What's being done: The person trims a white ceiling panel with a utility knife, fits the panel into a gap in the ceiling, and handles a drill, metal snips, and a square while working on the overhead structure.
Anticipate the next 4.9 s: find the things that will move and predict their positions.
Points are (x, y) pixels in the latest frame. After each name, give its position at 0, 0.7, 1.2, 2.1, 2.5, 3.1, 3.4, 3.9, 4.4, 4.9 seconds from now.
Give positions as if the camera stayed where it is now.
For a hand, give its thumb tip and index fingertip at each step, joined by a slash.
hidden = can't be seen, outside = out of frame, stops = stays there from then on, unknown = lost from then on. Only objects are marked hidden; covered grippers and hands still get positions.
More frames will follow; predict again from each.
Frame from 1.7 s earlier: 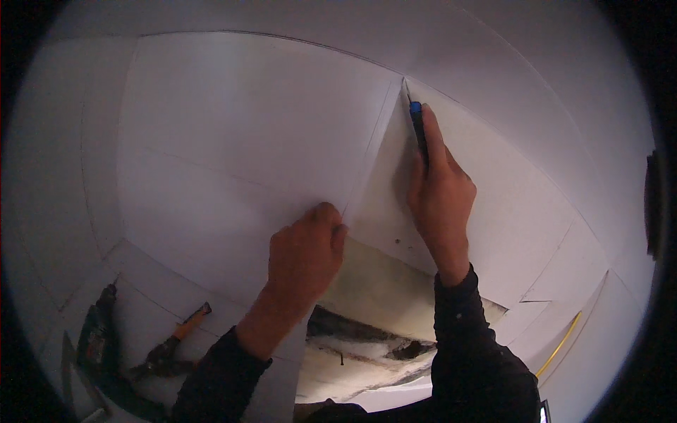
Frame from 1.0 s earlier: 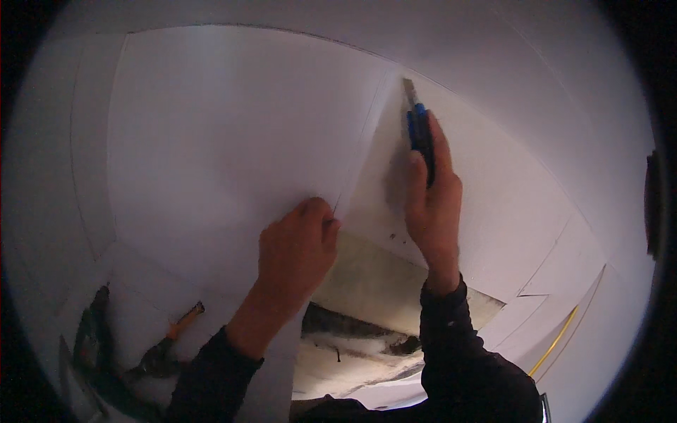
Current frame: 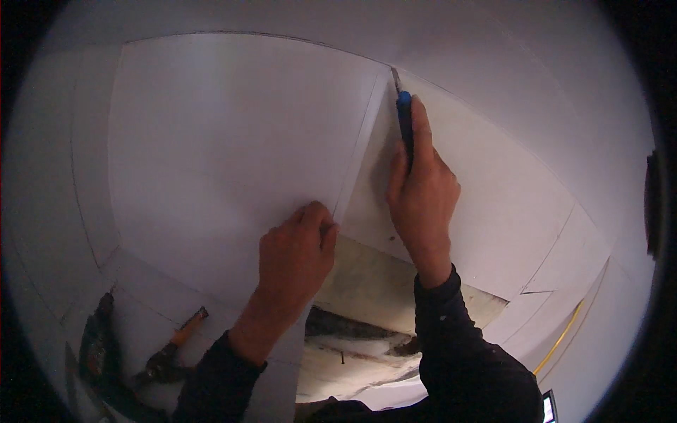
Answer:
blue and black utility knife: (405, 113) (399, 143) (385, 199) (379, 200) (379, 196) (404, 122) (394, 114) (398, 107) (396, 106) (404, 123)
white ceiling panel: (235, 157) (225, 161) (255, 150) (323, 183) (331, 193) (237, 146) (224, 155) (225, 153) (228, 152) (218, 155)
left hand: (332, 230)/(321, 227) (329, 227)/(317, 222) (326, 230)/(316, 226) (356, 105)/(359, 65) (358, 109)/(367, 66) (330, 214)/(338, 157) (323, 221)/(332, 161) (330, 226)/(339, 162) (327, 223)/(337, 161) (327, 220)/(335, 161)
right hand: (402, 149)/(417, 99) (396, 171)/(412, 133) (387, 236)/(401, 199) (361, 236)/(398, 195) (360, 234)/(392, 190) (406, 158)/(417, 114) (396, 146)/(407, 99) (398, 142)/(410, 93) (405, 137)/(409, 87) (400, 152)/(411, 106)

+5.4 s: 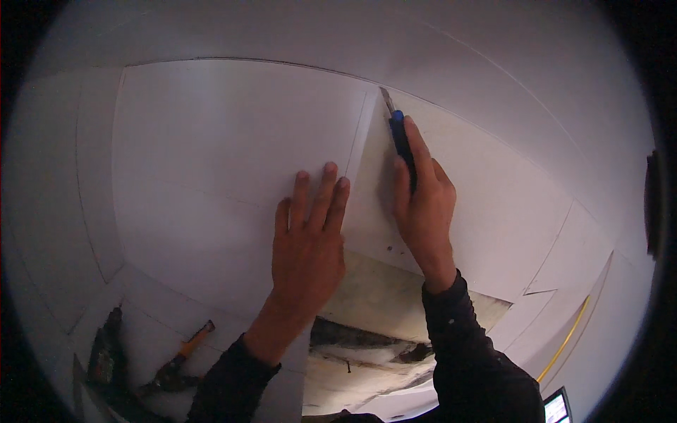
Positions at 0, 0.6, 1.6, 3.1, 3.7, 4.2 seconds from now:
blue and black utility knife: (400, 134) (392, 129) (383, 131) (388, 133) (391, 138) (388, 133)
right hand: (399, 163)/(409, 120) (396, 160)/(403, 115) (379, 161)/(396, 119) (386, 164)/(399, 123) (390, 168)/(403, 125) (387, 161)/(399, 117)

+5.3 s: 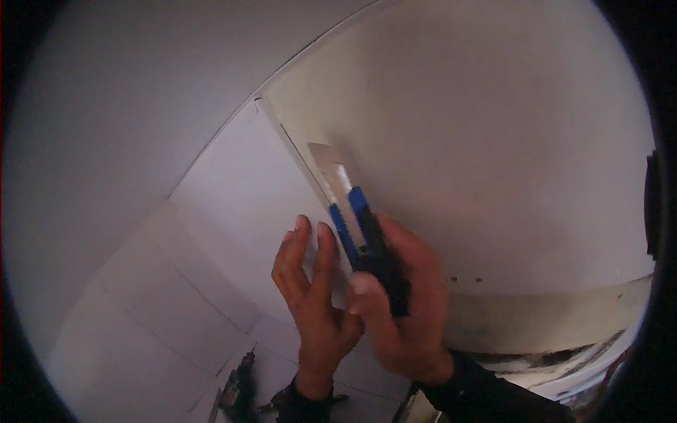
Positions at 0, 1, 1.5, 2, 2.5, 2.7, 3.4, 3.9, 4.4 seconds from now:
blue and black utility knife: (358, 231) (361, 189) (394, 200) (438, 216) (489, 294) (488, 356) (546, 403) hidden hidden
white ceiling panel: (254, 211) (226, 187) (222, 196) (251, 212) (304, 240) (308, 245) (320, 272) (335, 273) (336, 271)
left hand: (356, 275)/(325, 229) (312, 206)/(274, 158) (313, 138)/(267, 87) (342, 169)/(297, 115) (406, 278)/(368, 226) (417, 275)/(379, 221) (414, 310)/(401, 261) (421, 328)/(419, 278) (418, 326)/(423, 286)
right hand: (360, 280)/(376, 222) (368, 236)/(377, 175) (403, 245)/(409, 192) (445, 262)/(448, 205) (489, 325)/(500, 272) (482, 379)/(490, 343) (546, 412)/(550, 403) (541, 421)/outside (545, 420)/(552, 419)

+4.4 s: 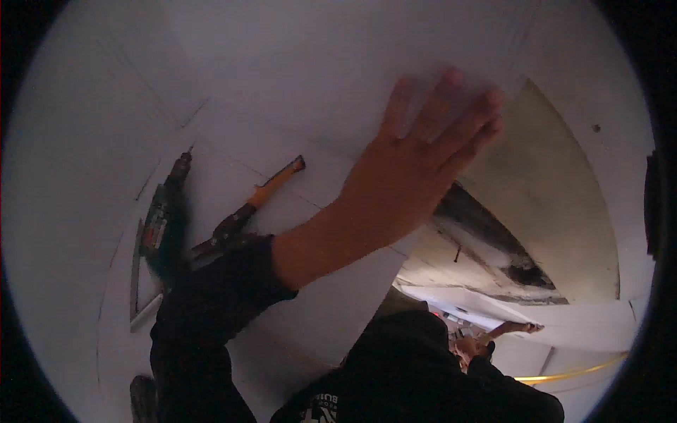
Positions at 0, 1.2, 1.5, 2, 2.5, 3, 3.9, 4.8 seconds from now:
white ceiling panel: (338, 53) (349, 29) (352, 1) outside (345, 10) (330, 47) (360, 38) (355, 42)
left hand: (444, 173)/(485, 124) (248, 89)/(235, 72) (210, 80)/(214, 79) (200, 73)/(214, 80) (191, 72)/(186, 72) (197, 88)/(194, 78) (333, 163)/(312, 100) (323, 193)/(331, 167)
right hand: (451, 337)/(456, 340) (441, 310)/(429, 318) (415, 288)/(398, 284) (424, 211)/(416, 201) (424, 215)/(417, 197) (411, 306)/(404, 304) (398, 253)/(398, 228) (421, 198)/(431, 197)

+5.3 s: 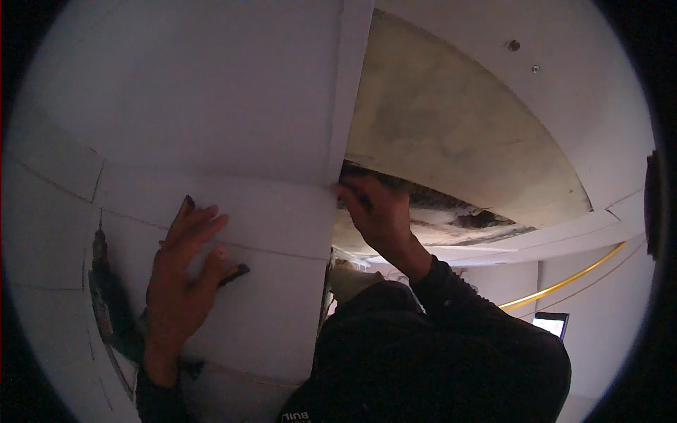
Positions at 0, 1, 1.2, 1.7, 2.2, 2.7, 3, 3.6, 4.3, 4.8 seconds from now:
white ceiling panel: (206, 69) (210, 74) (209, 67) (210, 71) (191, 70) (181, 72) (178, 71) (174, 83) (178, 75) (178, 72)
left hand: (220, 254)/(219, 223) (261, 177)/(241, 186) (260, 176)/(241, 185) (256, 178)/(240, 181) (270, 199)/(256, 205) (296, 182)/(278, 191) (293, 186)/(273, 197) (280, 190)/(260, 200) stops
right hand: (335, 193)/(344, 182) (339, 196)/(344, 187) (337, 197)/(343, 186) (337, 197)/(341, 194) (327, 212)/(323, 233) (321, 221)/(312, 229) (324, 219)/(315, 231) (323, 218)/(316, 232) (322, 209)/(323, 228) (325, 201)/(329, 211)

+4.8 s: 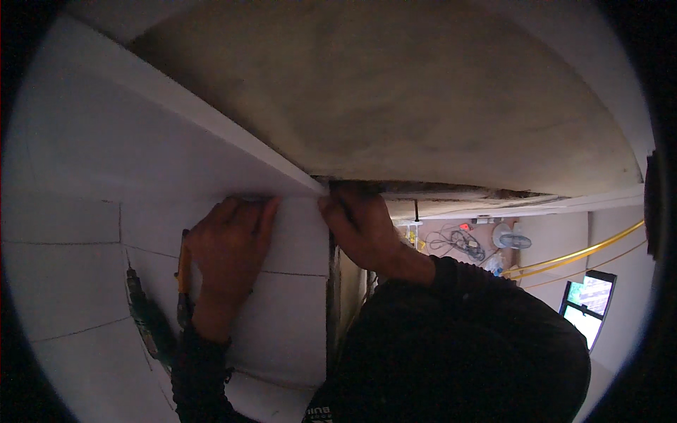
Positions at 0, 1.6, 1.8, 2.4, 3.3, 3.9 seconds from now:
white ceiling panel: (122, 137) (117, 154) (117, 154) (115, 155) (157, 126) (156, 121)
left hand: (272, 204)/(256, 217) (298, 202)/(274, 220) (299, 203)/(274, 221) (296, 205)/(273, 226) (296, 201)/(280, 214) (298, 197)/(283, 206)

